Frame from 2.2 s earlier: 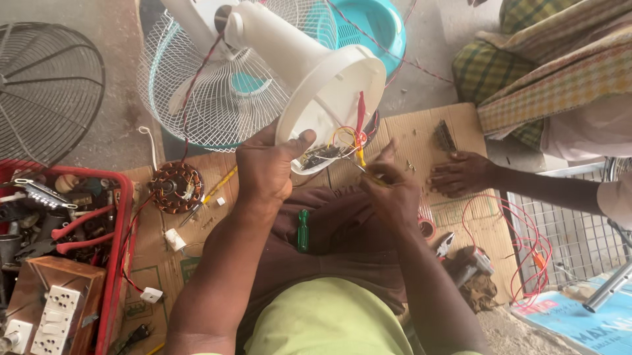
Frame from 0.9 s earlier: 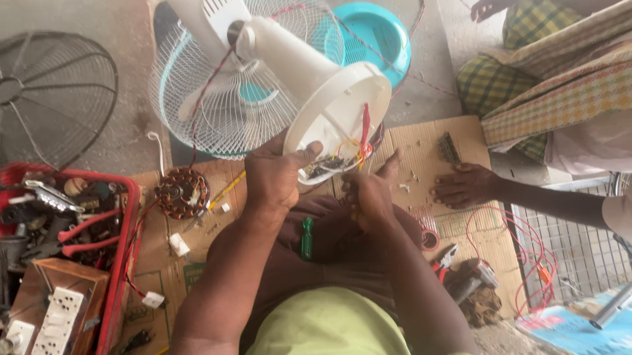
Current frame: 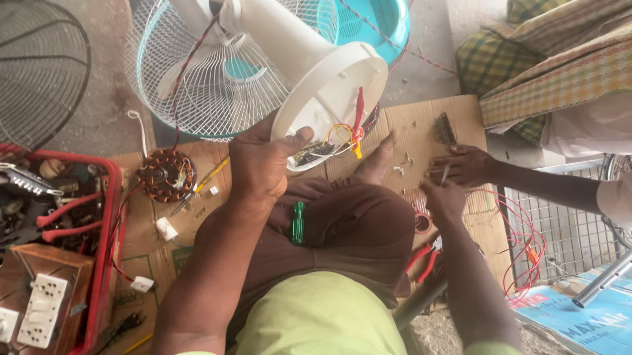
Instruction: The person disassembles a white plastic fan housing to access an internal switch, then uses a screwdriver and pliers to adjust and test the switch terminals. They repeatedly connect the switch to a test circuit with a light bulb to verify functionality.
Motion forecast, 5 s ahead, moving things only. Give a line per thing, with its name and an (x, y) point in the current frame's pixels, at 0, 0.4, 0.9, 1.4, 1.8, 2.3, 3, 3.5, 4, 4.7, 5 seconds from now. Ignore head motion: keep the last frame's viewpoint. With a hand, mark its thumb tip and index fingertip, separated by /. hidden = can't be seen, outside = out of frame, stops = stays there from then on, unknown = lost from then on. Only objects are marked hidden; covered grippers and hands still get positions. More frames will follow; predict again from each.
white table fan: (273, 54) (276, 61) (279, 66) (280, 72) (282, 71) (287, 88) (294, 107) stops
push-button fan switch: (316, 152) (317, 155) (321, 160) (325, 164) (375, 164) (397, 192) (380, 206) (359, 221) (318, 207) (331, 218) (323, 219)
short yellow-handled screwdriver: (444, 177) (441, 178) (328, 160) (330, 166) (361, 183) (404, 207) (393, 222) (422, 213) (460, 228) (464, 233) (415, 239)
left hand: (308, 136)/(299, 108) (312, 140)/(304, 111) (321, 141)/(311, 113) (327, 145)/(314, 115) (335, 160)/(317, 130) (334, 186)/(315, 155) (357, 193)/(350, 193) (349, 211)/(354, 205) (293, 193)/(316, 199) (321, 217)/(333, 214) (313, 219)/(325, 216)
right hand: (414, 176)/(421, 181) (406, 174)/(411, 172) (320, 172)/(320, 161) (324, 179)/(320, 161) (390, 174)/(388, 160) (437, 187)/(409, 174) (400, 211)/(384, 195) (399, 228)/(402, 186) (464, 218)/(472, 193) (444, 217)/(446, 218) (398, 220)/(432, 233)

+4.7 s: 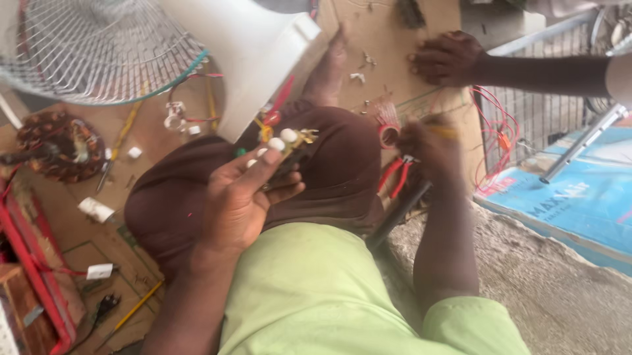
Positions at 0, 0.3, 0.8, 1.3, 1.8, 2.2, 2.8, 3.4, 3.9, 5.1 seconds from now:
push-button fan switch: (281, 153) (274, 155) (277, 144) (284, 146) (334, 129) (340, 135) (344, 131) (345, 129) (347, 126) (349, 125)
short yellow-handled screwdriver: (436, 131) (385, 146) (418, 99) (471, 26) (453, 119) (413, 128) (407, 118) stops
left hand: (268, 155)/(283, 147) (260, 158)/(275, 150) (265, 150)/(278, 144) (261, 143)/(282, 144) (329, 124)/(341, 122) (335, 123)/(347, 127) (343, 118)/(345, 128) (344, 116)/(343, 128) (350, 119)/(335, 118) (345, 115)/(338, 126)
right hand: (414, 118)/(416, 117) (365, 129)/(403, 136) (386, 150)/(398, 157) outside (432, 108)/(429, 99) (388, 134)/(392, 126) (379, 126)/(384, 117) (376, 125)/(382, 117) (375, 124)/(382, 116) (376, 125)/(384, 112)

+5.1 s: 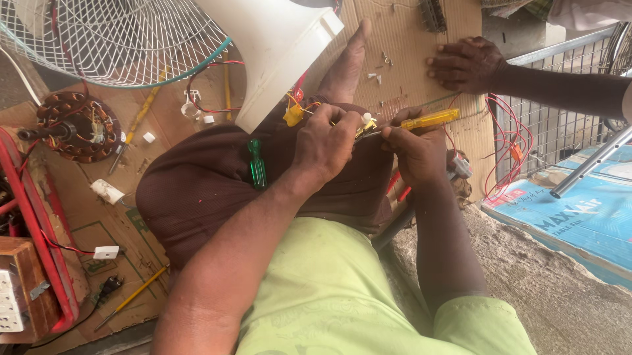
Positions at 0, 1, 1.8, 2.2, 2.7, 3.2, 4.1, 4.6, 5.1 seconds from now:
push-button fan switch: (361, 126) (365, 128) (366, 127) (365, 127) (365, 126) (366, 126) (359, 129) (342, 135) (335, 142)
short yellow-handled screwdriver: (417, 122) (418, 120) (416, 121) (416, 118) (414, 117) (415, 118) (430, 125) (410, 124) (395, 133)
left hand: (359, 116)/(350, 126) (364, 124)/(348, 124) (365, 124)/(352, 127) (364, 122)/(352, 125) (364, 123)/(351, 122) (366, 120)/(354, 126) (353, 115)/(352, 124) (337, 126)/(338, 129) (345, 139)/(328, 136)
right hand: (388, 128)/(397, 117) (385, 129)/(394, 121) (382, 128)/(392, 119) (378, 127)/(390, 117) (376, 126)/(387, 121) (377, 125)/(386, 120) (403, 123)/(412, 120) (383, 119)/(373, 122) (359, 139)/(347, 133)

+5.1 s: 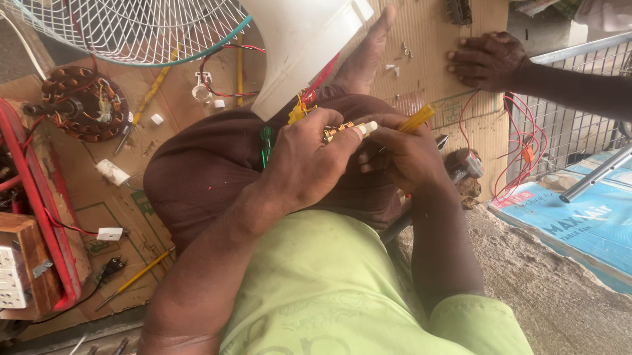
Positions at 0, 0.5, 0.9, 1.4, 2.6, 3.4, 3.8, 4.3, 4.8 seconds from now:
push-button fan switch: (348, 132) (356, 134) (355, 135) (355, 133) (352, 133) (351, 132) (345, 132) (339, 134) (324, 122)
short yellow-handled screwdriver: (409, 126) (405, 124) (403, 122) (419, 124) (412, 123) (412, 123) (415, 124) (418, 125) (336, 196)
left hand: (360, 130)/(342, 126) (367, 132)/(345, 134) (366, 135)/(339, 134) (361, 134)/(339, 134) (364, 133)/(343, 131) (366, 130)/(341, 140) (347, 129)/(331, 109) (325, 130)/(327, 118) (299, 125)/(311, 112)
right hand: (372, 131)/(359, 124) (367, 135)/(356, 122) (363, 133)/(351, 124) (388, 125)/(360, 123) (382, 127)/(357, 124) (385, 124)/(355, 124) (390, 122)/(354, 122) (387, 121)/(359, 119) (364, 207)/(351, 186)

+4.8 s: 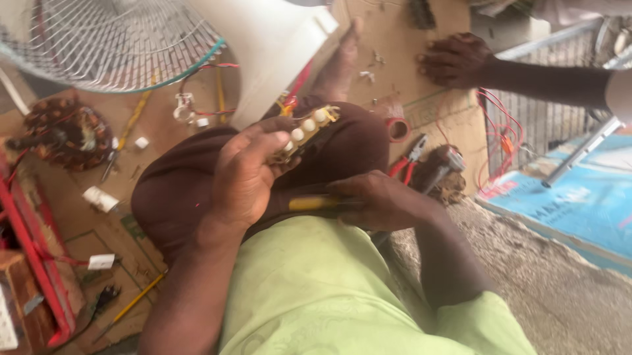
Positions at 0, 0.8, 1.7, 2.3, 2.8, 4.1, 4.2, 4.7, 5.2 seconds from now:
push-button fan switch: (304, 133) (308, 130) (319, 127) (376, 81) (354, 113) (395, 68) (396, 66) (361, 102) (336, 108)
short yellow-handled screwdriver: (321, 203) (327, 178) stops
red-handled pliers: (408, 161) (432, 158) (372, 144) (400, 123) (385, 144) (409, 114) (410, 113) (388, 140) (370, 140)
white plug with red-black wire: (101, 261) (101, 261) (101, 261) (101, 261) (129, 249) outside outside hidden hidden
left hand: (280, 138)/(291, 124) (288, 140)/(298, 125) (301, 137)/(316, 119) (133, 218)/(134, 223) (126, 223)/(121, 225) outside outside unknown
right hand: (352, 212)/(338, 192) (417, 164)/(416, 175) (391, 168)/(386, 157) (415, 150)/(399, 127) (403, 166)/(389, 153) (428, 144)/(421, 137) (429, 142)/(422, 135) (409, 160)/(395, 153) (383, 161)/(379, 162)

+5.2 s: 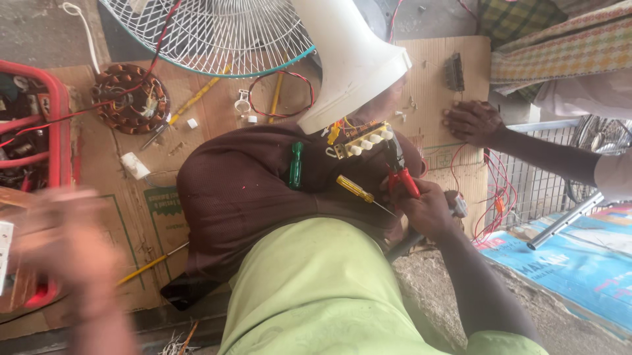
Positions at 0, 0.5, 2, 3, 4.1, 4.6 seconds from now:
push-button fan switch: (361, 142) (342, 144) (326, 143) stops
red-handled pliers: (400, 173) (385, 172) (367, 174) stops
left hand: (80, 195)/(80, 194) (321, 159)/(314, 160) (330, 147)/(314, 152) (329, 146)/(306, 154) stops
right hand: (394, 198)/(391, 198) (384, 199)/(377, 189) (370, 201)/(362, 199) stops

